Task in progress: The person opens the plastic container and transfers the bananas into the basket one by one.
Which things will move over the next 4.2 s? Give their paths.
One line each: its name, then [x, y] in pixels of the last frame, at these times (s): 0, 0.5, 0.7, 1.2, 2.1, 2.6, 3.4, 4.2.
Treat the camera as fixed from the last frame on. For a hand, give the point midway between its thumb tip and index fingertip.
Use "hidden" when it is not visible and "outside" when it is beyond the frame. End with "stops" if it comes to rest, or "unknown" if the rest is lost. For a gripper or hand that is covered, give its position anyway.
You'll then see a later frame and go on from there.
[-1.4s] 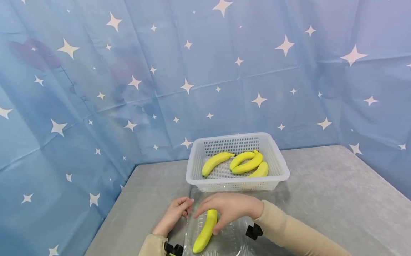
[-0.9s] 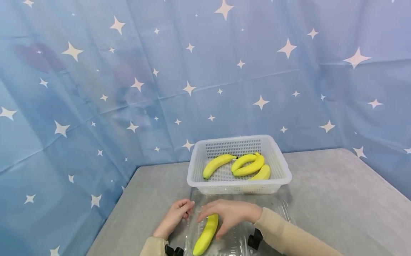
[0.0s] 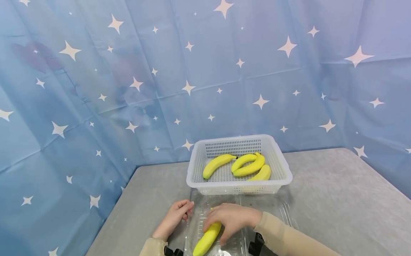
yellow banana: [210, 237] [212, 239] [212, 238] [210, 236] [211, 233] [211, 232] [212, 231] [215, 220]
right hand: [217, 239] [219, 238] [218, 238] [217, 236] [218, 233] [218, 231] [219, 230] [222, 222]

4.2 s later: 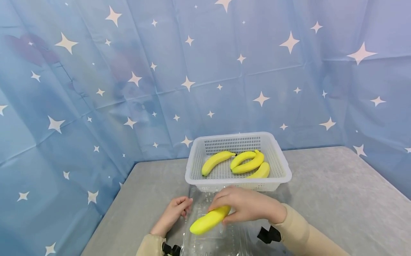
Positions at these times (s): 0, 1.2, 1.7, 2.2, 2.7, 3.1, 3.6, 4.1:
yellow banana: [213, 218] [217, 207] [219, 198] [221, 189] [220, 181] [222, 176] [222, 172] [221, 169]
right hand: [221, 219] [225, 208] [227, 199] [230, 190] [228, 182] [230, 177] [229, 173] [228, 171]

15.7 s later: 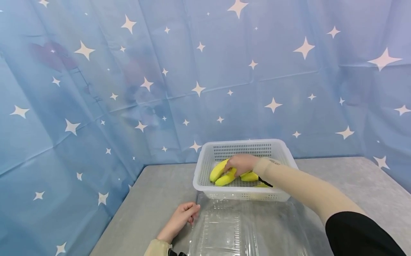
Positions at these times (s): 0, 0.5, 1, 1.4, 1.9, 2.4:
right hand: [234, 175] [238, 167] [243, 161] [251, 158] [263, 161] [276, 165]

